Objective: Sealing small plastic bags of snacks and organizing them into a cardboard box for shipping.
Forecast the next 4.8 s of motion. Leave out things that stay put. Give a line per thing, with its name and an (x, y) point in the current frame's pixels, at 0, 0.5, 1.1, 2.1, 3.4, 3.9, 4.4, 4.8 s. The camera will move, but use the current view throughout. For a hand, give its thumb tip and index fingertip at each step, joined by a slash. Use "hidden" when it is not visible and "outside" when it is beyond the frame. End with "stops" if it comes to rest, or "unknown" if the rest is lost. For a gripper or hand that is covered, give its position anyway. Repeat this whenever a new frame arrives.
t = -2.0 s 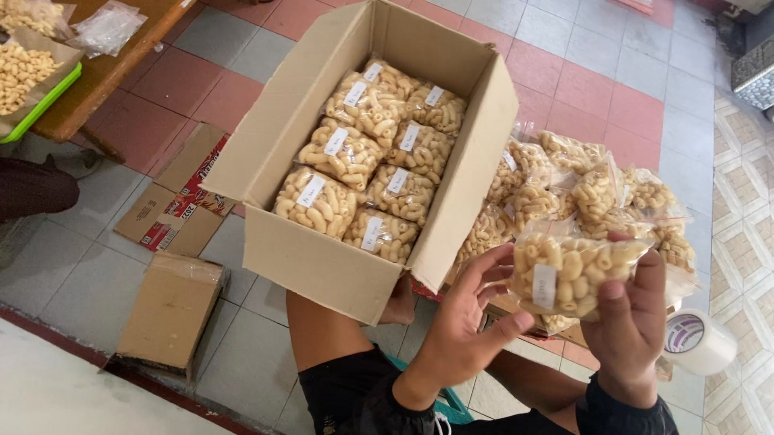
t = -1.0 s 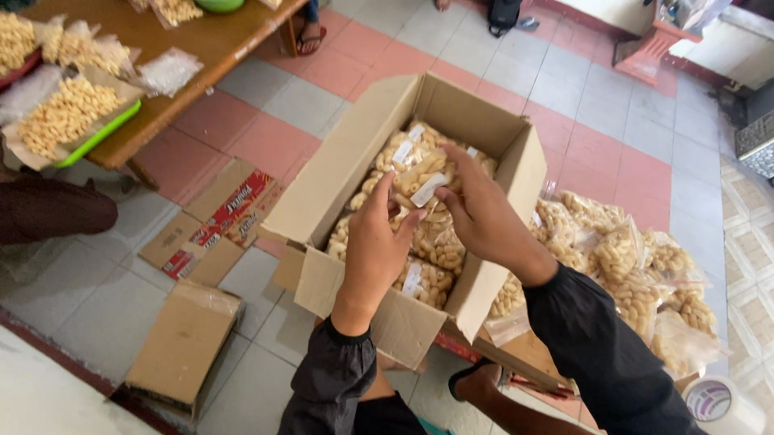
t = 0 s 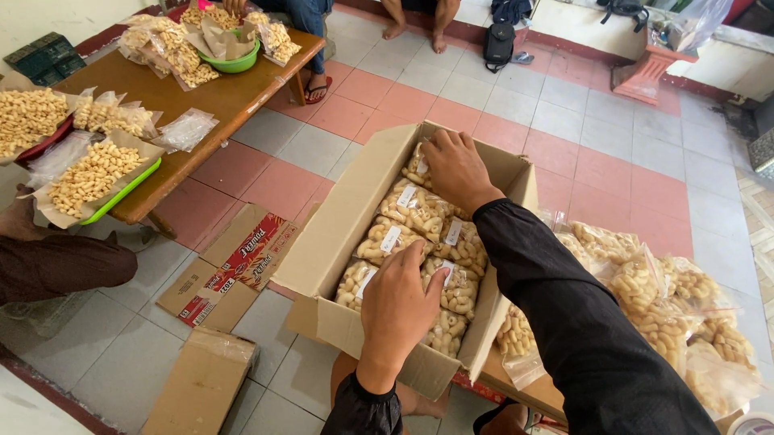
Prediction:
labeled clear bag of macaroni snacks: (718, 381) (718, 381) (718, 381) (720, 397) (661, 429) (640, 417) (642, 433) outside
left hand: (447, 269)/(420, 244) (444, 268)/(417, 243) (440, 279)/(413, 249) (631, 361)/(629, 335) (660, 420)/(651, 414) (629, 389)/(627, 398) (641, 399)/(636, 405) (616, 398)/(614, 407)
right hand: (423, 161)/(428, 153) (406, 178)/(416, 142) (444, 158)/(432, 135) (745, 398)/(769, 358) (673, 419)/(699, 398) (657, 412)/(675, 410) (662, 415)/(664, 400) (680, 418)/(668, 414)

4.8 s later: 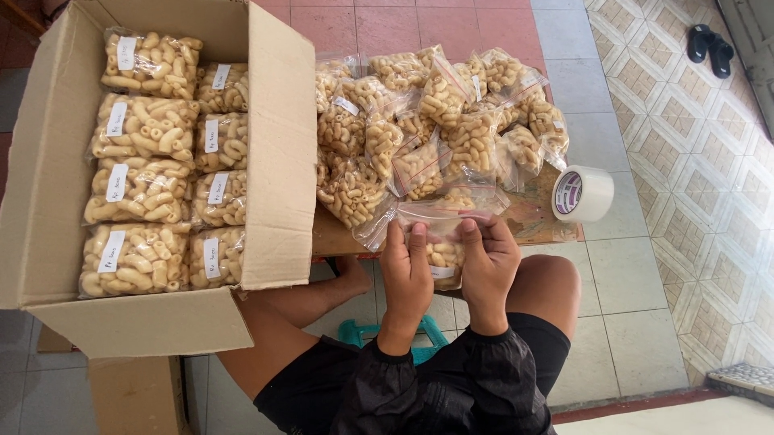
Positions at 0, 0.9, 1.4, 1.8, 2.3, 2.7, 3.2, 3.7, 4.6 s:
labeled clear bag of macaroni snacks: (443, 251) (428, 252) (433, 254) (435, 243) (436, 254) (449, 263) (446, 266) stops
left hand: (414, 228)/(422, 234) (392, 228)/(409, 238) (405, 228)/(425, 236) (441, 239)/(428, 216) (441, 244)/(437, 245) (434, 259)/(432, 261) (422, 269)/(420, 271) (424, 273)/(420, 271) (419, 268)/(417, 272)
right hand: (472, 216)/(466, 217) (447, 224)/(450, 218) (471, 216)/(466, 226) (462, 224)/(461, 232) (445, 236)/(446, 247) (463, 234)/(466, 249) (468, 234)/(468, 252) (464, 244)/(467, 257) (460, 240)/(463, 245)

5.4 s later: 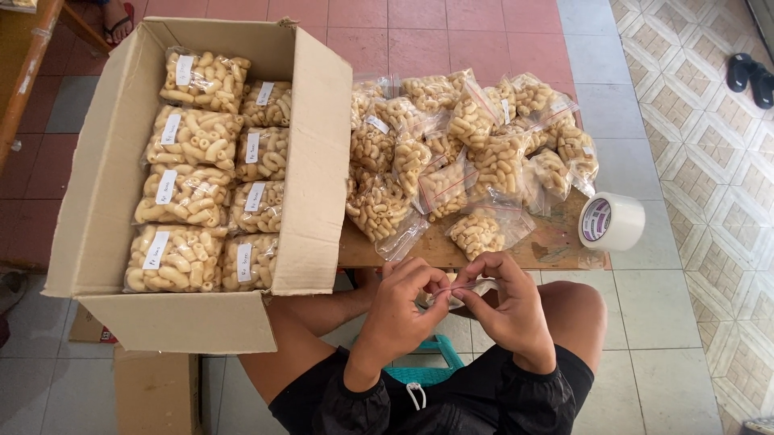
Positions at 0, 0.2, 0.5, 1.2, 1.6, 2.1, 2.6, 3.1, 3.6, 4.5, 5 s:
labeled clear bag of macaroni snacks: (462, 294) (462, 291) (449, 244) (452, 235) (441, 247) (439, 253) (439, 253) (440, 254) (437, 252) (429, 255) (432, 257)
left hand: (447, 294)/(445, 294) (444, 283)/(441, 285) (431, 255)/(428, 257) (428, 235)/(418, 207) (422, 226)/(443, 228) (421, 228)/(431, 225) (418, 231)/(428, 226) (418, 232)/(424, 219) (413, 230)/(420, 216) (404, 235)/(414, 225) (410, 232)/(424, 232)
right hand: (455, 291)/(471, 274) (452, 281)/(470, 269) (464, 244)/(480, 237) (495, 210)/(525, 195) (469, 217)/(484, 188) (461, 217)/(455, 205) (460, 215)/(458, 209) (453, 216)/(459, 213) (448, 223)/(454, 215) (454, 224)/(456, 208) (468, 212)/(464, 222)

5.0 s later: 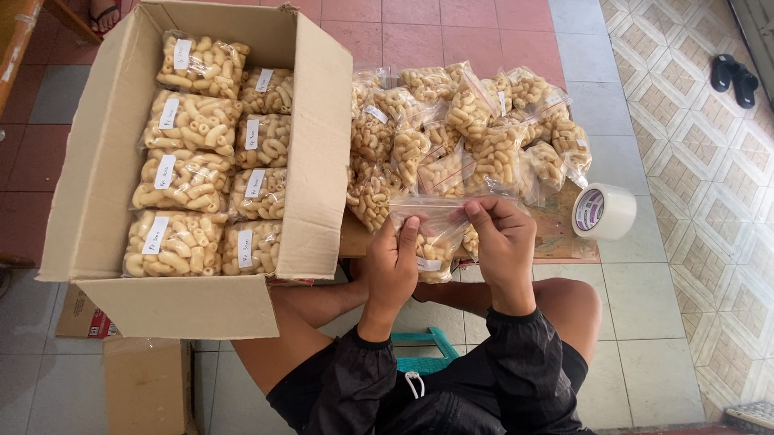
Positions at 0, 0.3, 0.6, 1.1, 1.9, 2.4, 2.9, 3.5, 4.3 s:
labeled clear bag of macaroni snacks: (433, 244) (434, 247) (440, 258) (438, 260) (433, 258) (427, 212) (248, 186) (237, 242) (230, 246)
left hand: (412, 219)/(425, 219) (422, 223)/(431, 230) (440, 238)/(445, 241) (427, 227)/(430, 240) (404, 212)/(397, 191) (407, 241)/(381, 187) (227, 270)/(206, 242) (177, 249)/(180, 218) (177, 252)/(185, 225)
right hand: (468, 200)/(464, 209) (449, 215)/(479, 154) (436, 224)/(431, 166) (438, 218)/(448, 169) (414, 293)/(456, 210) (431, 242)/(461, 162) (276, 202)/(243, 125) (244, 238)/(243, 211) (259, 263)/(210, 235)

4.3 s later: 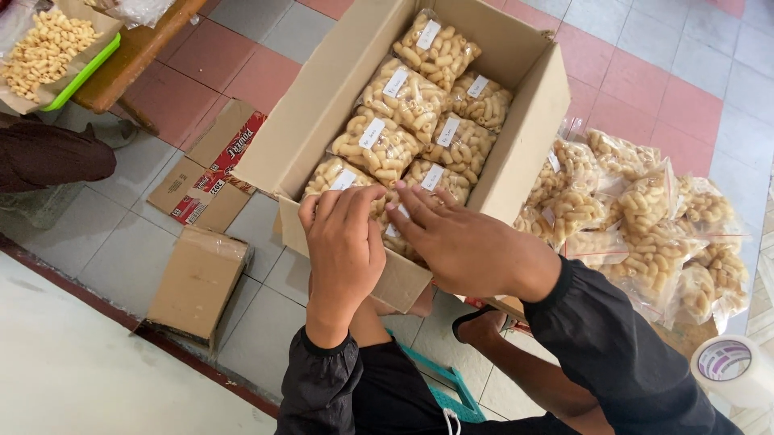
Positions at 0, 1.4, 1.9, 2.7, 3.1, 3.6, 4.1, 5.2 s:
red-striped zip bag of macaroni snacks: (593, 254) (593, 254) (593, 254) (593, 254) (593, 254) (584, 253) (596, 285) (608, 256)
red-striped zip bag of macaroni snacks: (652, 198) (652, 198) (652, 198) (652, 198) (652, 198) (652, 198) (652, 198) (664, 208)
left hand: (362, 213)/(383, 193) (526, 248)/(507, 227) (475, 238)/(492, 214) (488, 239)/(494, 212) (488, 239)/(494, 211) (492, 241)/(494, 216) (585, 284)/(592, 247) (584, 272)/(559, 222)
right hand: (418, 256)/(387, 208) (718, 328)/(716, 307) (684, 346)/(690, 330) (651, 298)/(690, 298) (643, 296)/(683, 291) (560, 245)/(565, 244) (648, 294)/(642, 289) (695, 250)/(706, 246)

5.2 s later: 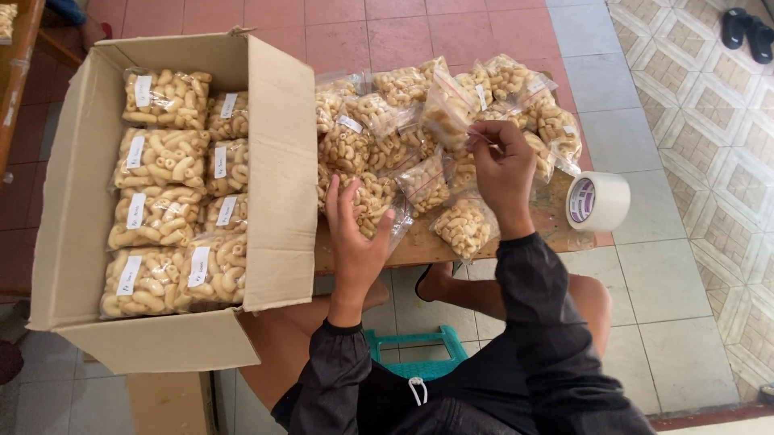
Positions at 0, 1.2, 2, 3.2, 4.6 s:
red-striped zip bag of macaroni snacks: (447, 111) (447, 127) stops
labeled clear bag of macaroni snacks: (346, 145) (344, 142) (438, 202) (435, 255) (438, 244)
left hand: (394, 212)/(357, 181) (386, 260)/(364, 227) (379, 202)/(378, 186) (416, 220)/(422, 212) (431, 231)/(411, 203)
right hand: (474, 136)/(475, 130) (351, 161)/(348, 145) (467, 223)/(452, 190) (452, 222)/(463, 201) (457, 231)/(458, 230)

